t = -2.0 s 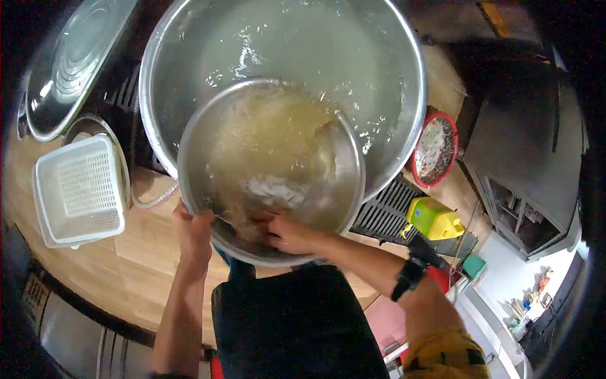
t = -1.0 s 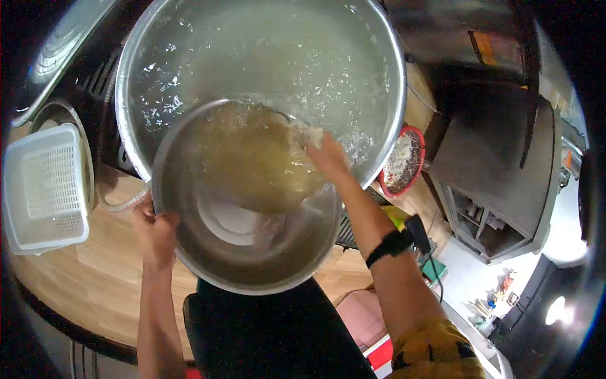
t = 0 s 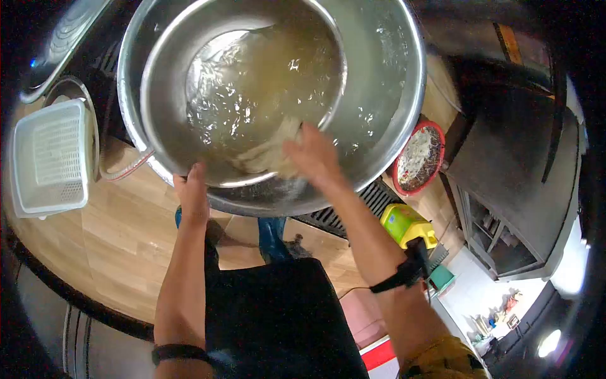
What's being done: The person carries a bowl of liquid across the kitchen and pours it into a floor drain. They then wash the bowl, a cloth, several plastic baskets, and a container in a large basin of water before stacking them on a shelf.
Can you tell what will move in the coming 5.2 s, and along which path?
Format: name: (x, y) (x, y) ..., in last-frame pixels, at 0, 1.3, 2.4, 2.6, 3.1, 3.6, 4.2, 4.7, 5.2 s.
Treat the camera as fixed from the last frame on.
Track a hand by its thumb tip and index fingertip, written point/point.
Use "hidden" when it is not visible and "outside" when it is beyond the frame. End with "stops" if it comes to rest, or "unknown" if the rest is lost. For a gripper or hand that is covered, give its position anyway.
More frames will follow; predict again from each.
stainless steel bowl: (243, 87) (276, 128) (274, 143) (226, 138) (218, 135) (190, 131) (235, 119) (319, 152) (302, 128)
beige dishcloth: (273, 153) (227, 106) (334, 161) (358, 175) (319, 147) (275, 116) (268, 39) (294, 27) (321, 183)
left hand: (199, 161)/(192, 153) (226, 181)/(226, 170) (124, 221)/(146, 203) (93, 196)/(104, 176) (135, 171)/(147, 158) (117, 169)/(132, 157) (200, 129)/(213, 126) (302, 250)/(293, 218) (291, 266)/(286, 243)
right hand: (286, 145)/(296, 126) (220, 113)/(228, 102) (477, 203)/(450, 183) (358, 139)/(347, 135) (305, 169)/(307, 153) (275, 107)/(277, 99) (272, 53)/(267, 46) (296, 2)/(292, 4) (302, 190)/(292, 191)

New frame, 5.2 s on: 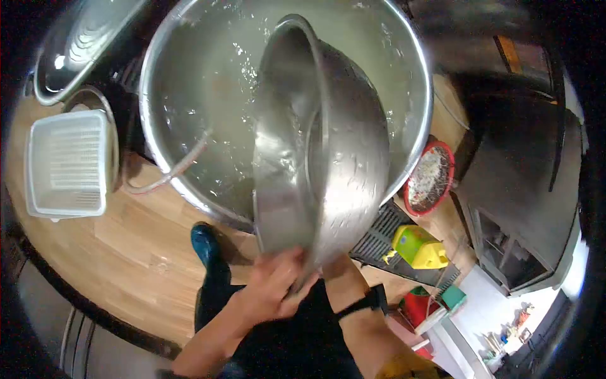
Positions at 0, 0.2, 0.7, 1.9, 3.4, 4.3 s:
stainless steel bowl: (317, 152) (302, 106) (326, 114) hidden hidden hidden
beige dishcloth: (336, 204) (337, 222) (379, 241) (306, 294) (382, 292) (309, 146)
white perforated plastic basket: (68, 164) (68, 164) (68, 164) (68, 164) (317, 86) (270, 166)
left hand: (308, 280)/(304, 259) (324, 214)/(333, 181) (304, 203)/(308, 189) unknown
right hand: (317, 211)/(307, 213) (350, 195)/(338, 192) (409, 234)/(394, 228) (372, 282)/(335, 271) (408, 284)/(389, 278) (309, 147)/(306, 133)

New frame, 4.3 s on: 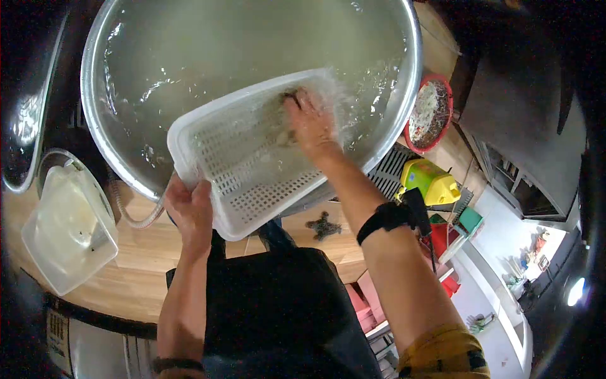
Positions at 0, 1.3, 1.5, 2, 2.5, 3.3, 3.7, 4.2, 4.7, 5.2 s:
beige dishcloth: (289, 118) (308, 139) (248, 161) (355, 129) (320, 202) (281, 212) (278, 216) (371, 215) (396, 204) (205, 125)
white perforated plastic basket: (254, 152) (232, 173) (220, 176) (208, 223) hidden hidden hidden hidden hidden hidden
translucent plastic container: (69, 232) (69, 232) (69, 232) (69, 232) (69, 232) (53, 253) hidden (283, 76) (261, 112) (198, 165)
left hand: (205, 180)/(205, 166) (191, 239)/(201, 222) (175, 229)/(189, 206) (41, 295)/(65, 257) unknown
right hand: (289, 120)/(281, 105) (311, 125)/(310, 115) (248, 195)/(238, 170) (360, 148)/(362, 144) (324, 198)/(338, 191) (276, 204)/(291, 192) (287, 216)/(299, 204) (376, 220)/(383, 220) (424, 203)/(409, 187) (213, 143)/(213, 119)

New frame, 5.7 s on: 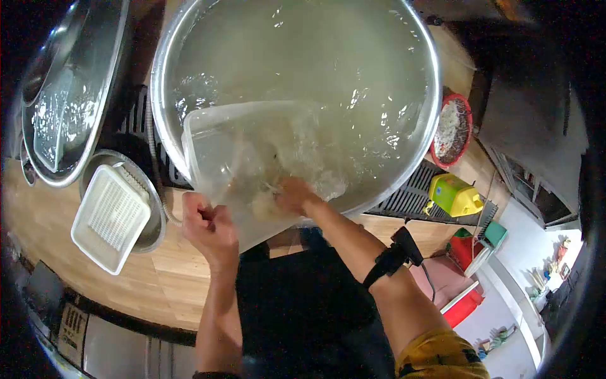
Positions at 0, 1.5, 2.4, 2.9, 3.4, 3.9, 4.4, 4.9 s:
beige dishcloth: (270, 199) hidden (437, 202) (251, 209) (327, 152) (358, 201) (349, 205) (318, 195)
translucent plastic container: (254, 171) (288, 164) (271, 200) (236, 177) (238, 201) (211, 191) (36, 150) (51, 153)
left hand: (216, 209)/(207, 216) (245, 196)/(235, 203) (248, 291)/(250, 293) (174, 238)/(175, 226) (162, 246)/(171, 237) (110, 304)/(119, 277) unknown
right hand: (281, 194)/(286, 186) (233, 192)/(240, 185) (451, 211)/(444, 205) (255, 229)/(259, 194) (323, 159)/(330, 152) (363, 210)/(364, 197) (360, 213)/(370, 204) (330, 204)/(343, 197)

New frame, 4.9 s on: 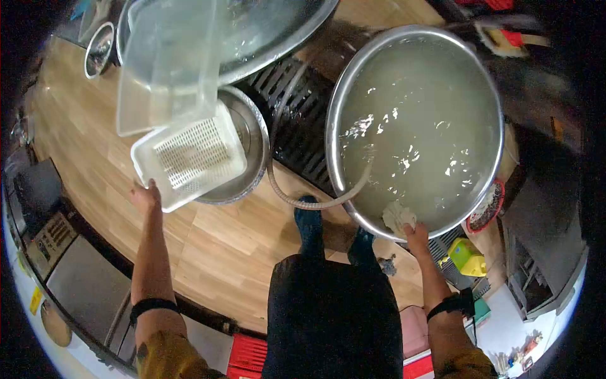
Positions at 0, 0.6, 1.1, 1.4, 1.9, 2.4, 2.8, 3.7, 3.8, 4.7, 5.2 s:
beige dishcloth: (398, 217) (398, 217) (400, 220) (429, 228) (451, 238) (416, 185) (417, 182) (434, 177) (423, 143) (426, 225) (437, 235)
white perforated plastic basket: (189, 157) (188, 165) (187, 194) (386, 159) (432, 151) (399, 195) (392, 196) (389, 198) (394, 200) (398, 169) (411, 161)
left hand: (150, 178)/(133, 178) (148, 199)/(144, 197) (147, 247)/(136, 237) (363, 208)/(360, 190) (403, 176)/(401, 171) (397, 207)/(396, 195) (392, 209)/(393, 193) (387, 198)/(386, 191) (390, 200)/(390, 189) (388, 198)/(384, 184) (403, 207)/(407, 202)
right hand: (406, 227)/(413, 225) (402, 225)/(409, 220) (409, 231)/(412, 230) (434, 236)/(438, 227) (456, 250)/(459, 241) (407, 200)/(409, 185) (412, 193)/(413, 185) (432, 189)/(433, 181) (423, 169)/(426, 158) (430, 229)/(431, 227) (442, 243)/(441, 240)

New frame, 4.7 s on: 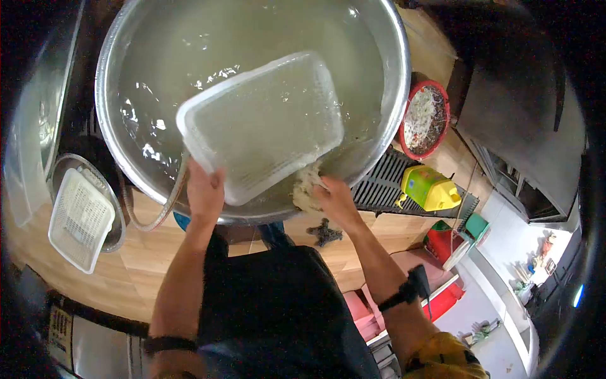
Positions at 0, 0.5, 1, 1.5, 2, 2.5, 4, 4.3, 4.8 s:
beige dishcloth: (308, 188) (333, 193) (343, 215) (315, 230) (298, 225) (280, 215) (314, 178) (220, 164) (273, 157)
white perforated plastic basket: (260, 126) (282, 107) (216, 90) hidden (42, 109) (42, 109) (42, 109) hidden hidden
white slotted plastic basket: (81, 219) (81, 219) (81, 219) (81, 219) (88, 216) (95, 204) (277, 155) (268, 168) (246, 155)
left hand: (215, 182)/(203, 168) (261, 177)/(264, 169) (44, 184)/(77, 140) unknown
right hand: (315, 191)/(320, 186) (345, 204)/(344, 198) (357, 219)/(354, 218) (325, 230)/(324, 230) (305, 225)/(307, 218) (287, 213)/(293, 201) (320, 182)/(316, 172) (237, 167)/(232, 158) (255, 191)/(255, 183)

